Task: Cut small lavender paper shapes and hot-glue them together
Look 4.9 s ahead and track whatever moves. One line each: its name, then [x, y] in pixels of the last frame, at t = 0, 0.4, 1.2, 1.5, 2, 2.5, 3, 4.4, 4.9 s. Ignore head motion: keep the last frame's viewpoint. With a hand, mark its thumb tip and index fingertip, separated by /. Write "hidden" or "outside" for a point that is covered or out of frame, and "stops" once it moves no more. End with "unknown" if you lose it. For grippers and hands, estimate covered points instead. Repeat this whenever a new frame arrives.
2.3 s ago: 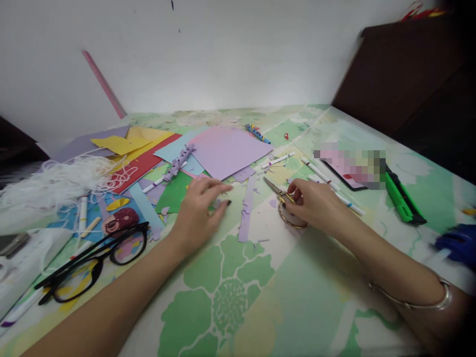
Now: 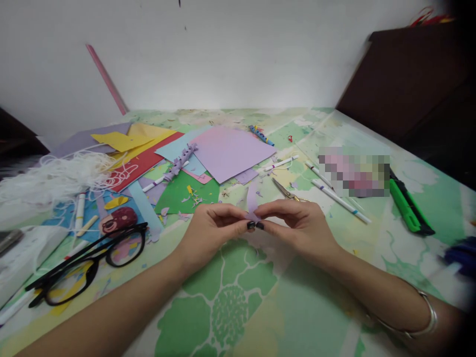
gold-handled scissors: [292, 196] [292, 196] [292, 196] [292, 196] [292, 196] [292, 196] [292, 196] [279, 225] [277, 227]
lavender paper strip: [252, 200] [243, 202] [250, 200] [250, 201] [251, 202] [252, 201] [255, 202] [235, 194] [243, 197]
left hand: [254, 224]/[255, 221] [254, 228]/[249, 229] [255, 222]/[248, 219] [255, 222]/[246, 216] [256, 221]/[244, 213] [251, 223]/[245, 206] [251, 225]/[242, 205] [237, 204]/[234, 202] [244, 210]/[242, 210]
right hand: [258, 222]/[254, 216] [256, 223]/[254, 222] [258, 227]/[261, 221] [257, 228]/[262, 217] [253, 230]/[261, 216] [254, 227]/[267, 215] [259, 225]/[267, 214] [264, 241]/[289, 243] [262, 240]/[280, 248]

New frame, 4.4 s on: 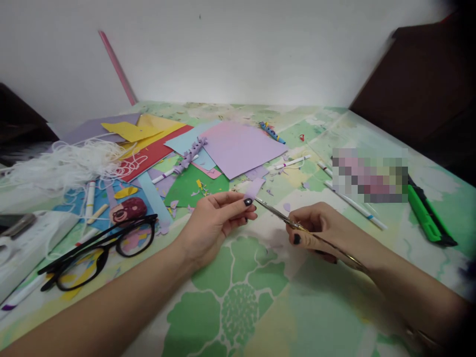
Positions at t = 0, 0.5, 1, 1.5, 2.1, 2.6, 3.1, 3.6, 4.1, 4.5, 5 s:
gold-handled scissors: [296, 226] [294, 228] [292, 228] [292, 228] [299, 206] [289, 220] [292, 215] [296, 213] [294, 219] [290, 227] [289, 227]
lavender paper strip: [251, 190] [259, 194] stops
small folded lavender paper piece: hidden hidden hidden hidden [259, 213] [271, 228] [272, 224] [274, 220] [261, 212] [256, 212] [256, 213]
left hand: [252, 201]/[248, 199] [258, 208]/[256, 208] [257, 209]/[255, 210] [256, 209]/[255, 210] [265, 216]/[261, 217] [275, 233]/[274, 237] [272, 223]/[276, 230] [277, 222]/[276, 223] [262, 217]/[261, 215] [256, 223]/[259, 218] [254, 224]/[259, 219]
right hand: [282, 241]/[305, 245] [280, 240]/[295, 249] [281, 248]/[293, 250] [278, 249]/[291, 251] [281, 220]/[288, 224] [274, 236]/[276, 232] [272, 228]/[276, 229] [271, 224]/[278, 225] [280, 231]/[297, 234] stops

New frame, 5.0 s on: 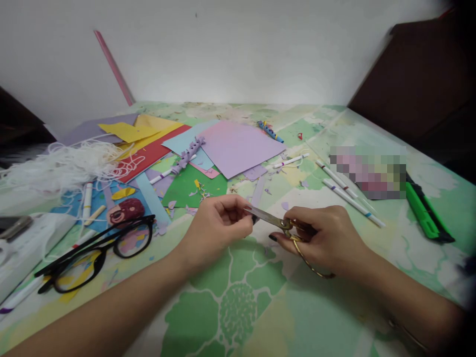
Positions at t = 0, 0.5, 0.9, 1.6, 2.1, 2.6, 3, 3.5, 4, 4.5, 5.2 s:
gold-handled scissors: [286, 226] [286, 226] [285, 227] [286, 227] [286, 227] [286, 229] [286, 229] [297, 211] [296, 214] [287, 222] [287, 222]
left hand: [251, 223]/[256, 218] [251, 226]/[257, 222] [251, 229]/[258, 225] [251, 228]/[254, 224] [250, 229]/[255, 226] [250, 231]/[252, 228] [249, 232]/[251, 231] [256, 220]/[255, 218] [257, 206]/[255, 200] stops
right hand: [276, 231]/[293, 236] [276, 233]/[291, 236] [276, 232]/[290, 236] [279, 232]/[292, 236] [280, 231]/[292, 235] [281, 233]/[292, 234] [282, 232]/[294, 233] [284, 215]/[306, 225] [282, 221]/[300, 229] [276, 227]/[292, 231] [278, 223]/[290, 230]

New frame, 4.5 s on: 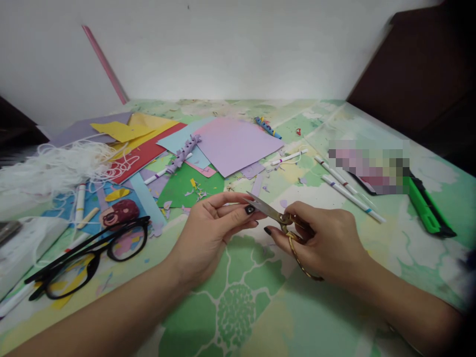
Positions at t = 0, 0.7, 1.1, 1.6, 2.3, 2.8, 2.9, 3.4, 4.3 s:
gold-handled scissors: [285, 220] [285, 221] [286, 221] [287, 222] [298, 209] [277, 223] [284, 221] stops
small folded lavender paper piece: [254, 204] [254, 206] [252, 205] [253, 207] [259, 221] [268, 233] [267, 229] [247, 200] [246, 200]
left hand: [256, 205]/[253, 200] [257, 204]/[253, 200] [255, 208]/[252, 198] [255, 206]/[253, 198] [262, 221]/[260, 205] [269, 240]/[270, 210] [270, 233]/[269, 212] [251, 202]/[243, 194] [249, 202]/[240, 194]
right hand: [274, 226]/[290, 230] [275, 222]/[289, 229] [277, 223]/[292, 232] [277, 225]/[295, 233] [280, 215]/[287, 223] [275, 240]/[273, 236] [274, 234]/[272, 231] [278, 226]/[288, 233] [273, 223]/[286, 233]

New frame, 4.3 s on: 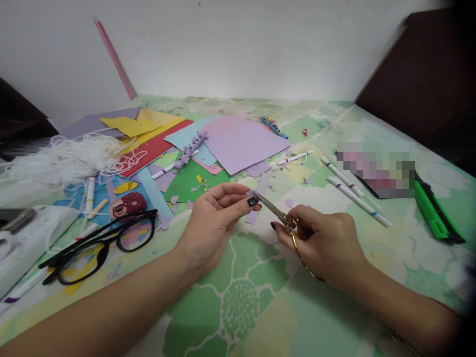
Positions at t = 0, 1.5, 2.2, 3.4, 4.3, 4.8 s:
small folded lavender paper piece: [254, 197] [253, 198] [252, 202] [253, 204] stops
left hand: [257, 199]/[248, 191] [253, 201]/[250, 188] [251, 207]/[252, 186] [253, 205]/[247, 183] [253, 205]/[249, 189] [252, 209]/[251, 191]
right hand: [279, 221]/[292, 232] [286, 222]/[301, 231] [291, 222]/[305, 230] stops

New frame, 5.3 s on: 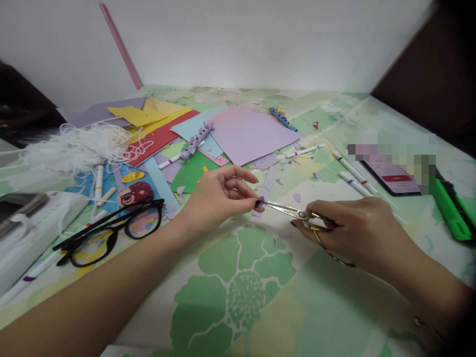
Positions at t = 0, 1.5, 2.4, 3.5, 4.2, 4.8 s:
small folded lavender paper piece: [261, 200] [260, 189] [263, 191] stops
left hand: [262, 202]/[259, 184] [264, 193]/[256, 180] [267, 194]/[258, 181] [268, 194]/[258, 182] [267, 196]/[260, 184] [262, 196]/[259, 182]
right hand: [301, 220]/[314, 224] [293, 215]/[307, 229] [291, 214]/[306, 225] [292, 214]/[306, 228] [291, 218]/[304, 228] [289, 219]/[304, 230]

